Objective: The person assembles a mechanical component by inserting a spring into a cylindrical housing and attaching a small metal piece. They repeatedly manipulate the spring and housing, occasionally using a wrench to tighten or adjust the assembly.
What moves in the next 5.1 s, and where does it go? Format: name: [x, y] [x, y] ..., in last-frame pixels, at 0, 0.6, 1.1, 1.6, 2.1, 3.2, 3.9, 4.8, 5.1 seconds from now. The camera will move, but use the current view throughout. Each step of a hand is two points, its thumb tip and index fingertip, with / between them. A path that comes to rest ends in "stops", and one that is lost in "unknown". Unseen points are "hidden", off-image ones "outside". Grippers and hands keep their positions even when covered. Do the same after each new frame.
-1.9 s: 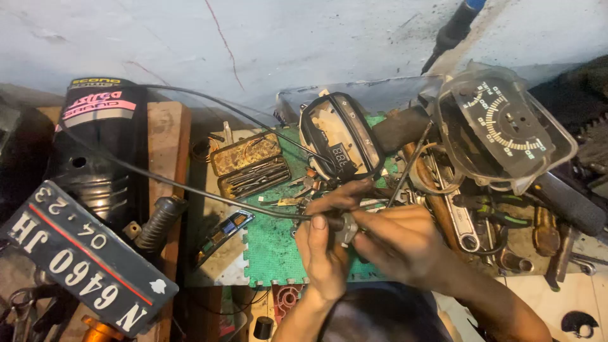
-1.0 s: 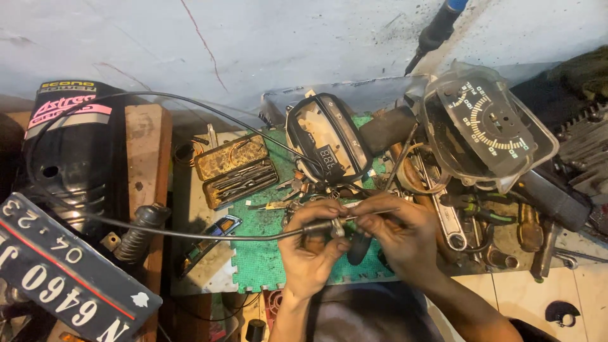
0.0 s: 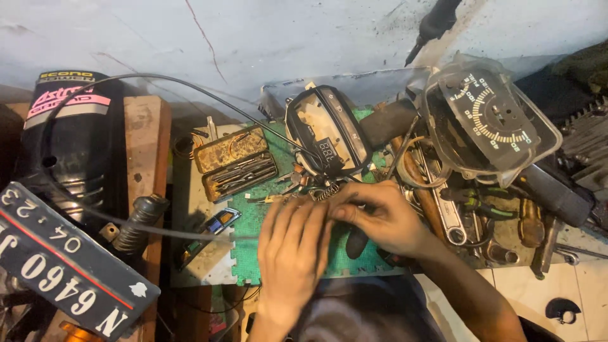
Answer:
black throttle cable with metal cap: [44, 135] [3, 140] outside outside outside [47, 139] stops
metal carburetor slide with needle: hidden hidden hidden hidden hidden [339, 216] [322, 224] [314, 214] [319, 214]
metal coil spring: [328, 193] [328, 193] [340, 203] [341, 210] [347, 206] [385, 210] [401, 151] hidden hidden
left hand: [328, 221]/[320, 201] [274, 203]/[269, 197] [282, 209]/[279, 202] [281, 214]/[278, 206] [281, 212]/[280, 205] [333, 231]/[333, 220] [328, 241]/[327, 233] [319, 233]/[317, 227] [326, 233]/[323, 225]
right hand: [334, 214]/[333, 211] [336, 207]/[326, 185] [335, 216]/[328, 202] [329, 218]/[325, 195] [330, 213]/[328, 190] [352, 225]/[357, 178] [393, 157]/[385, 148] [346, 225]/[341, 203] [344, 232]/[341, 219]

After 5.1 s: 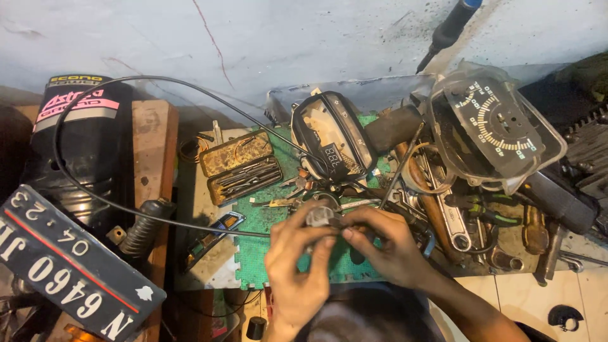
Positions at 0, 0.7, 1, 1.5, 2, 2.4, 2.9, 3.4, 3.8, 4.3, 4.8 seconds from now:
black throttle cable with metal cap: [56, 136] [56, 136] [56, 136] [56, 136] [56, 136] [56, 136] [56, 136] [47, 139] [50, 140] [44, 145] [44, 145]
metal carburetor slide with needle: [323, 218] [352, 246] [343, 215] [328, 198] [326, 197] [340, 211] [380, 197] [381, 197] [377, 201] [365, 220] [344, 215]
left hand: [329, 236]/[327, 229] [353, 255]/[344, 259] [333, 232]/[333, 226] [321, 212]/[319, 208] [318, 211]/[316, 206] [325, 222]/[326, 214] [313, 201]/[313, 194] [306, 196]/[302, 191] [304, 193]/[301, 184] [365, 234]/[349, 210] [335, 223]/[325, 207]
right hand: [347, 236]/[345, 222] [355, 235]/[353, 222] [369, 223]/[369, 214] [348, 213]/[354, 207] [340, 214]/[344, 205] [346, 227]/[354, 215] [392, 204]/[397, 185] [390, 204]/[397, 187] [387, 207]/[393, 189] [380, 219]/[379, 192] [380, 227]/[378, 217]

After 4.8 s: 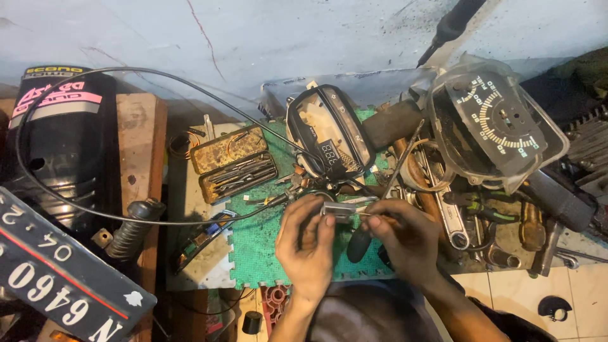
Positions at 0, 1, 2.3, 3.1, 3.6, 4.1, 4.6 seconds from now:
metal carburetor slide with needle: [338, 210] [362, 205] [335, 119] [350, 151] [349, 155] [350, 156] [355, 149]
small white plastic spring retainer: hidden [312, 210] [328, 218] [311, 209] [315, 214] [317, 214] [329, 214]
left hand: [329, 218]/[319, 201] [314, 218]/[305, 204] [330, 225]/[323, 212] [312, 214]/[307, 202] [317, 218]/[313, 206] [319, 218]/[313, 206] [322, 226]/[296, 199]
right hand: [374, 221]/[372, 212] [377, 208]/[377, 204] [346, 100]/[347, 95] [337, 126]/[340, 117] [341, 128]/[344, 122] [349, 125]/[349, 115] [346, 230]/[345, 209]

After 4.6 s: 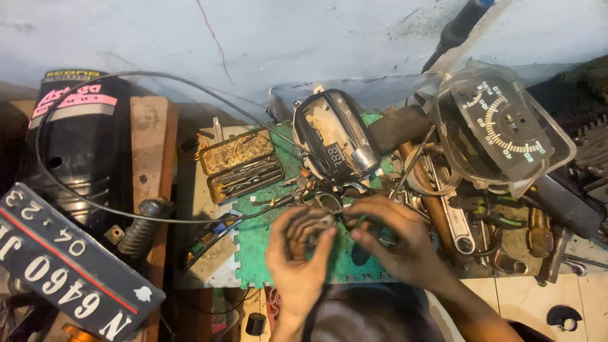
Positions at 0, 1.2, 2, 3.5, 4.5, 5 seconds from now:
black throttle cable with metal cap: [39, 136] [45, 129] [52, 133] [69, 133] [60, 140] [65, 158]
small white plastic spring retainer: [336, 220] [379, 225] [378, 203] [352, 221] hidden hidden
left hand: [329, 232]/[304, 204] [308, 196]/[284, 168] [331, 226]/[331, 211] [351, 233]/[344, 208] [341, 233]/[339, 224] [303, 211]/[299, 203]
right hand: [354, 236]/[352, 215] [371, 234]/[370, 219] [388, 208]/[385, 187] [361, 232]/[365, 221] [415, 202]/[409, 197] [420, 220]/[419, 214]

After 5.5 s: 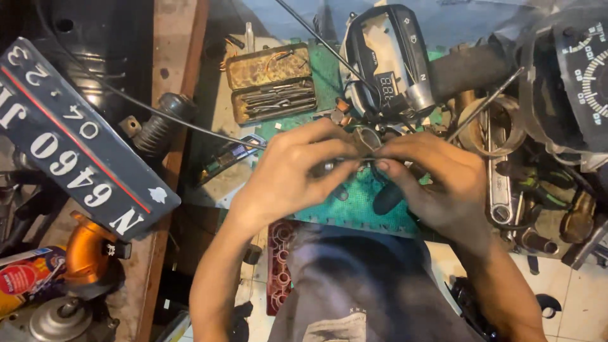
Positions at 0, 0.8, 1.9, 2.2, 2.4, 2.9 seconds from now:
black throttle cable with metal cap: [52, 24] outside [183, 162] stops
left hand: [350, 159]/[352, 145] [361, 154]/[364, 137] [231, 245]/[229, 249] [204, 228]/[202, 225] [201, 222]/[201, 220] [200, 213]/[199, 211]
right hand: [382, 163]/[386, 150] [405, 145]/[415, 136] [262, 253]/[265, 247] [207, 245]/[193, 236] [176, 250]/[157, 237] [178, 254]/[159, 238]

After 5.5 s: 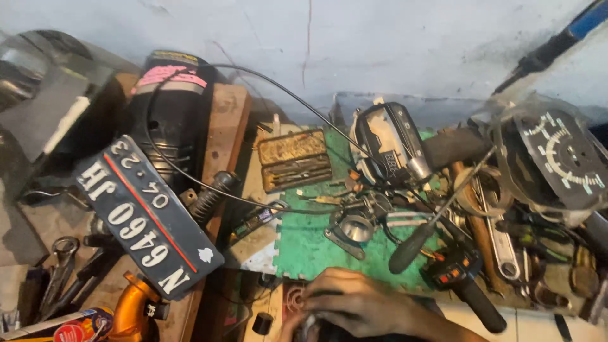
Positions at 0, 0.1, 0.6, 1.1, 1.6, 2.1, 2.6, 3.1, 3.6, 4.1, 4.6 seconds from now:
metal coil spring: hidden hidden hidden hidden hidden hidden hidden [397, 183] [396, 190] [405, 174] [374, 196]
small white plastic spring retainer: hidden hidden hidden [370, 189] [373, 254] [368, 237] [363, 219] [357, 199] [357, 201] [343, 202] [350, 200]
left hand: [316, 317]/[305, 303] [328, 316]/[315, 301] [369, 252]/[360, 245] [350, 195]/[344, 178] [372, 265]/[366, 249] [376, 254]/[373, 236] [369, 249]/[365, 232] [361, 209]/[348, 192] [357, 208]/[350, 192] [349, 212]/[338, 194] [351, 209]/[342, 194]
right hand: [320, 319]/[304, 308] [336, 318]/[319, 309] [376, 261]/[374, 241] [378, 199]/[378, 178] [378, 260]/[372, 246] [371, 168]/[353, 143] [367, 156]/[360, 139] [431, 180]/[421, 166] [422, 186]/[411, 174] [405, 188]/[402, 159] [381, 206]/[366, 178]

